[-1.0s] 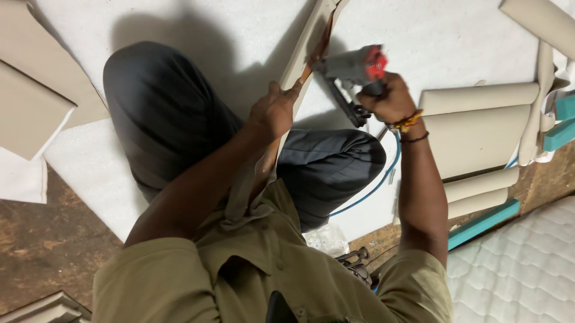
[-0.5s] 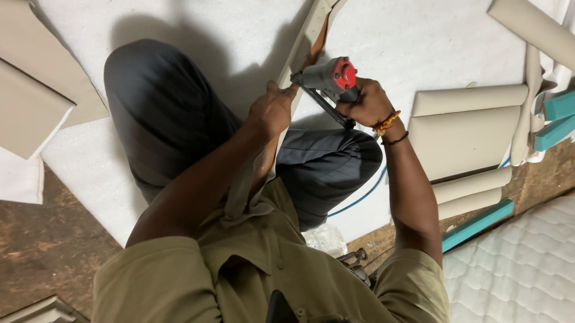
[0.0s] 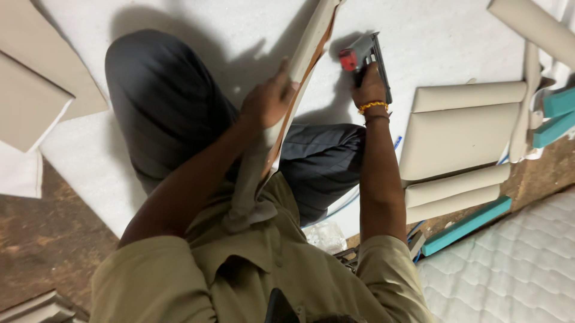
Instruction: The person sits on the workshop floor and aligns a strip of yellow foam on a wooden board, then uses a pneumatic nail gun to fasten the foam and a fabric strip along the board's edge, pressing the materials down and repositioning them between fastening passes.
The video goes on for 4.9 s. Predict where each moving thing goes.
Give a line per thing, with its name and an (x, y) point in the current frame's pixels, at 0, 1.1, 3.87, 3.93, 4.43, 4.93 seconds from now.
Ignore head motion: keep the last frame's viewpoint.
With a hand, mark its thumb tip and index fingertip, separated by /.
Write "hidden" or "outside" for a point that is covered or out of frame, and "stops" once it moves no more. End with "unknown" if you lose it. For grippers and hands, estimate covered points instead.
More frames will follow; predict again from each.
grey and red pneumatic nail gun: (365, 59) (376, 82) stops
long wooden board wrapped in beige fabric: (287, 100) (285, 110) (352, 121) (350, 152) (351, 124) (345, 105)
left hand: (292, 85)/(285, 64) (276, 98)/(281, 80) unknown
right hand: (353, 78)/(365, 60) (283, 127)/(304, 93) (324, 140)/(337, 111) (331, 145)/(339, 113) (344, 148)/(324, 121) (377, 98)/(353, 75)

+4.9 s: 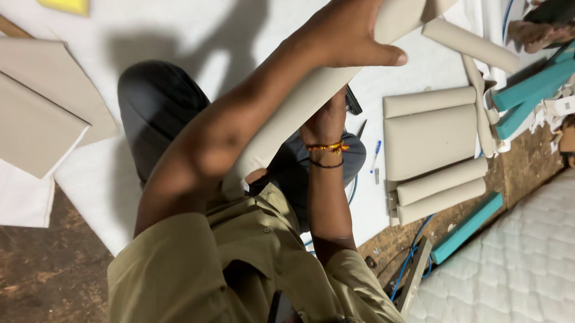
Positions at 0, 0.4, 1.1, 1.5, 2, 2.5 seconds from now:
long wooden board wrapped in beige fabric: (316, 90) (284, 101) (253, 143) (252, 136) (259, 139) (255, 134)
left hand: (401, 59)/outside (337, 80)/(341, 19) (272, 119)/(266, 72) (273, 110)/(269, 62) (280, 113)/(280, 68) (275, 108)/(277, 60)
right hand: (342, 84)/(320, 71) (349, 80)/(333, 79) (283, 74)/(275, 92) (290, 65)/(279, 78) (289, 77)/(275, 89) (291, 68)/(274, 82)

